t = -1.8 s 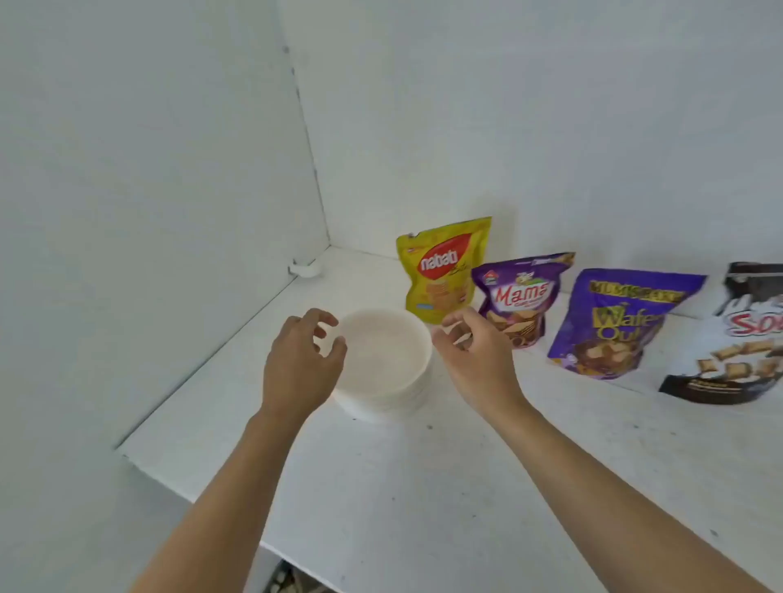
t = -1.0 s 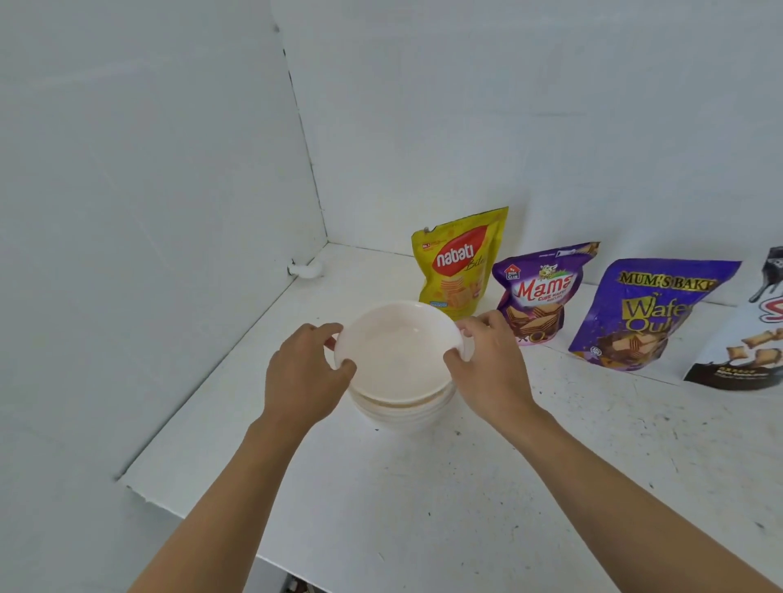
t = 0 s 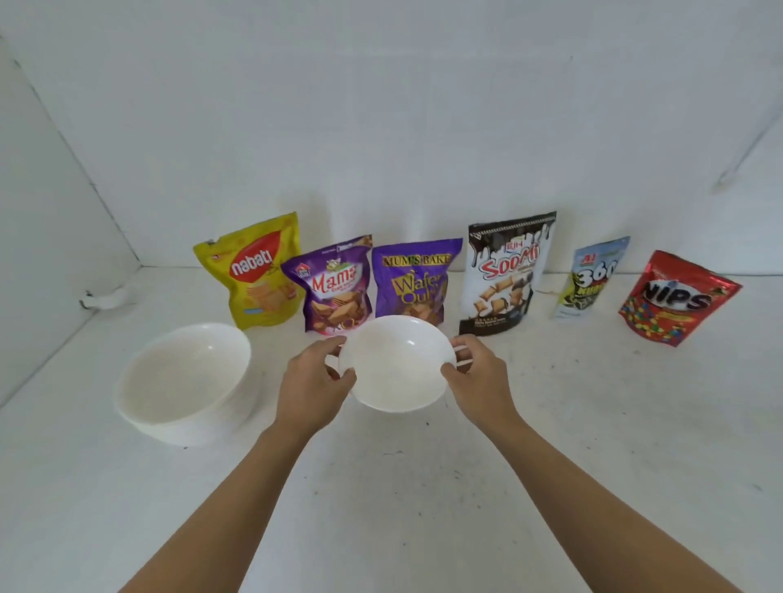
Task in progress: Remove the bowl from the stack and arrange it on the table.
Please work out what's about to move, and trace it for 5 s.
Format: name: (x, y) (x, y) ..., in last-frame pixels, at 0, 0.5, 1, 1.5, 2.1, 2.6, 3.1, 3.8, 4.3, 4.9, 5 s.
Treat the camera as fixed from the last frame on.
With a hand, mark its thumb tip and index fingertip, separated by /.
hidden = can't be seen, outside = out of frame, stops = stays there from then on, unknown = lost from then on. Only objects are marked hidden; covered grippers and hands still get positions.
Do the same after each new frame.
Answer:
shallow white bowl: (398, 363) (400, 384) stops
shallow white bowl: (185, 374) (185, 374) (185, 374) (185, 374) (182, 371) (179, 351) (341, 297) (550, 359) (557, 384) (544, 382) (544, 382)
left hand: (354, 365)/(345, 333) (361, 389)/(351, 356) (345, 351)/(332, 340) (155, 348)/(148, 348) (135, 384)/(125, 349) (120, 369)/(117, 331) (285, 297)/(293, 259) (509, 354)/(509, 322) (527, 375)/(523, 345) (548, 339)/(521, 319) (539, 312)/(529, 313)
right hand: (441, 361)/(444, 343) (440, 380)/(446, 360) (428, 356)/(440, 340) (244, 341)/(253, 331) (243, 355)/(237, 338) (235, 318)/(222, 305) (398, 278)/(388, 262) (603, 341)/(590, 321) (609, 369)/(596, 351) (606, 351)/(604, 329) (606, 327)/(607, 322)

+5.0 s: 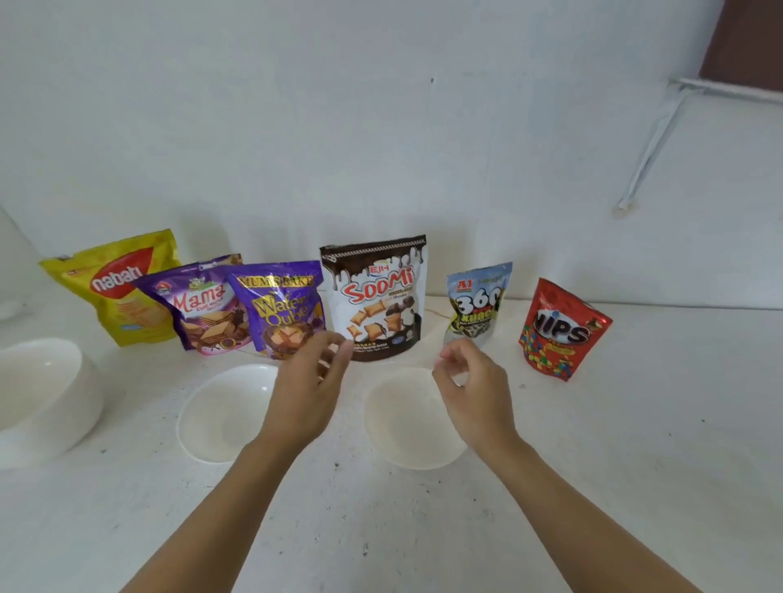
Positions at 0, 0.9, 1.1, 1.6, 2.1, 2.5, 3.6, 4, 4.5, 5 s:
shallow white bowl: (33, 385) (33, 385) (34, 391) (18, 379) (118, 318) (338, 346) (569, 422) stops
left hand: (350, 343)/(351, 343) outside outside outside (36, 334)/(45, 286) (283, 358)/(290, 306) (527, 427)/(521, 396) (545, 389)/(541, 378) (235, 367)/(233, 377) outside
right hand: (437, 361)/(439, 356) (2, 384)/(4, 368) (40, 387)/(46, 355) (56, 370)/(46, 339) (169, 315)/(158, 275) (392, 348)/(387, 310) (615, 426)/(601, 404) (602, 394)/(599, 377) (333, 350)/(334, 355) (15, 375)/(9, 377)

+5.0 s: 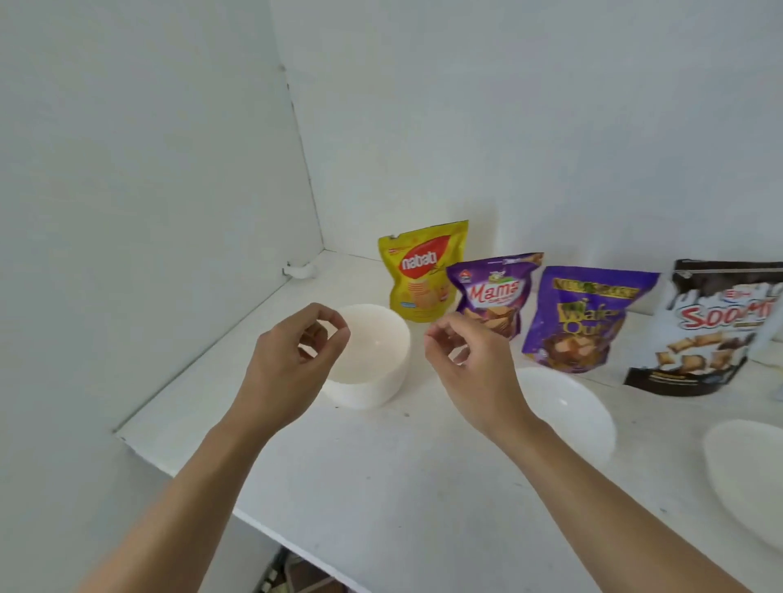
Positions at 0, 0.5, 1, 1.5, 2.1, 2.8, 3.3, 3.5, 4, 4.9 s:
deep white bowl: (365, 348) (359, 348) (358, 348) (361, 351) (392, 343) (537, 543) (524, 541) (521, 548) stops
deep white bowl: hidden hidden hidden hidden (354, 365) (354, 365) (354, 365) (354, 365) (354, 365) (369, 349)
left hand: (344, 332)/(345, 335) (330, 353)/(333, 339) (309, 350)/(321, 317) (309, 352)/(324, 322) (330, 338)/(346, 300) (478, 535)/(513, 481) (483, 522)/(506, 494) (453, 448)/(461, 446) (303, 352)/(313, 346) (331, 357)/(333, 337)
right hand: (428, 341)/(428, 343) (386, 355)/(388, 333) (399, 349)/(396, 319) (401, 347)/(399, 326) (442, 332)/(429, 311) (628, 548)/(598, 517) (612, 550)/(591, 513) (575, 492)/(570, 476) (337, 382)/(337, 369) (361, 384)/(359, 389)

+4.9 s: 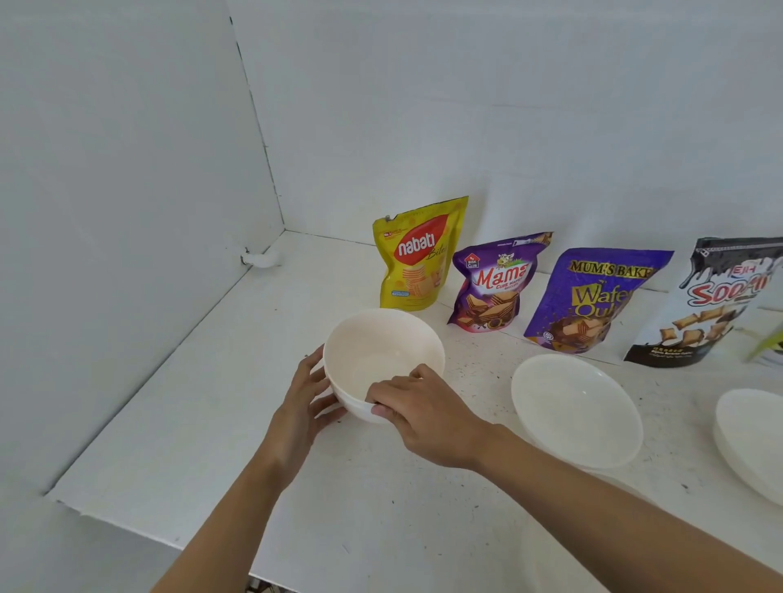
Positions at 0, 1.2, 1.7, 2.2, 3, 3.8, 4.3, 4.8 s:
deep white bowl: (384, 358) (395, 362) (399, 355) (425, 358) (417, 349) (414, 338) (444, 324) (507, 337)
deep white bowl: (361, 407) (366, 396) (373, 380) (400, 373) (393, 367) (383, 384) (377, 371) (403, 378)
left hand: (335, 369)/(333, 344) (378, 408)/(347, 337) (414, 417)/(359, 331) (443, 421)/(392, 326) (432, 407)/(381, 326) (383, 366)/(359, 325) (390, 431)/(344, 354) (437, 310)/(431, 284)
right hand: (379, 400)/(375, 405) (392, 386)/(387, 393) (381, 362)/(393, 378) (420, 335)/(414, 346) (428, 356)/(413, 350) (456, 356)/(443, 351) (459, 353)/(442, 349) (560, 386)/(525, 385)

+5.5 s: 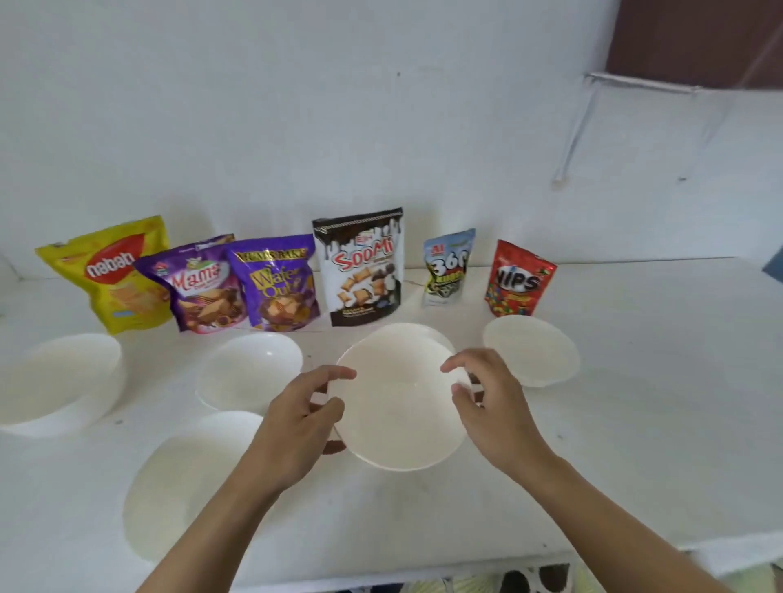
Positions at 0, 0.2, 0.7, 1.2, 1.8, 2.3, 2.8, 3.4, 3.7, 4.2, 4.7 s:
deep white bowl: (399, 401) (435, 445) (433, 464) stops
deep white bowl: (59, 384) (59, 384) (59, 384) (59, 384) (59, 384) (54, 379) (57, 341) (234, 314) (364, 335) (501, 363) (582, 413)
left hand: (332, 402)/(359, 373) (377, 451)/(397, 411) (373, 449)/(397, 436) (337, 410)/(347, 406) (5, 386)/(13, 381) (6, 393)/(19, 374) outside/(10, 320) (182, 327)/(193, 284) (311, 350)/(323, 307) (455, 373)/(468, 328) (541, 438)/(550, 386)
right hand: (457, 386)/(440, 373) (489, 418)/(467, 409) (480, 440)/(464, 426) (412, 401)/(411, 389) (112, 361)/(106, 358) (89, 369)/(96, 354) (117, 336)/(102, 315) (295, 305)/(271, 284) (425, 324)/(403, 301) (574, 349)/(547, 341) (633, 399)/(612, 380)

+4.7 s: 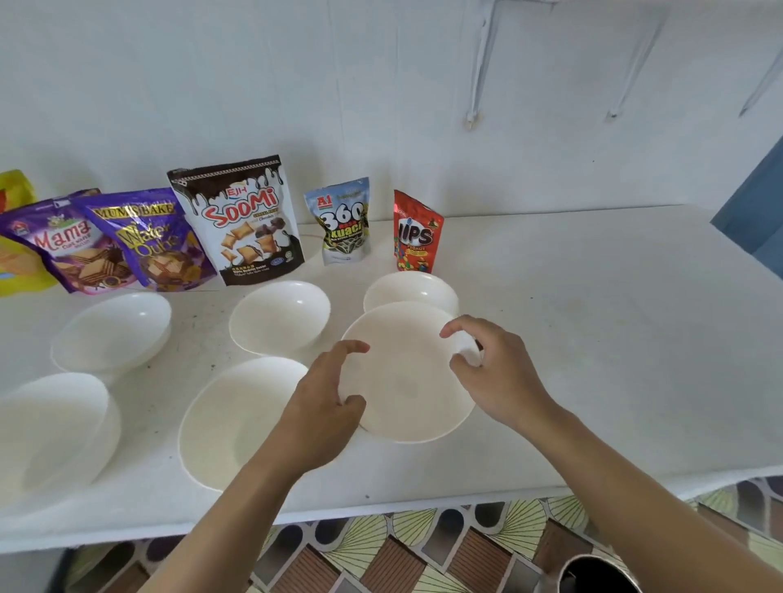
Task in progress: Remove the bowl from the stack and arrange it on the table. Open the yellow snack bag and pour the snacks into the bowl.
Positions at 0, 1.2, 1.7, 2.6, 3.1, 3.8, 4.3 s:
deep white bowl: (407, 372) (437, 405) (434, 407) (434, 407) (434, 407) hidden hidden
left hand: (354, 397)/(369, 345) (381, 391)/(411, 356) (393, 361)/(410, 349) (311, 291)/(315, 302) outside outside outside
right hand: (461, 358)/(440, 338) (476, 375)/(468, 363) (457, 360)/(475, 370) (377, 310)/(387, 321) (50, 304)/(56, 315) outside outside

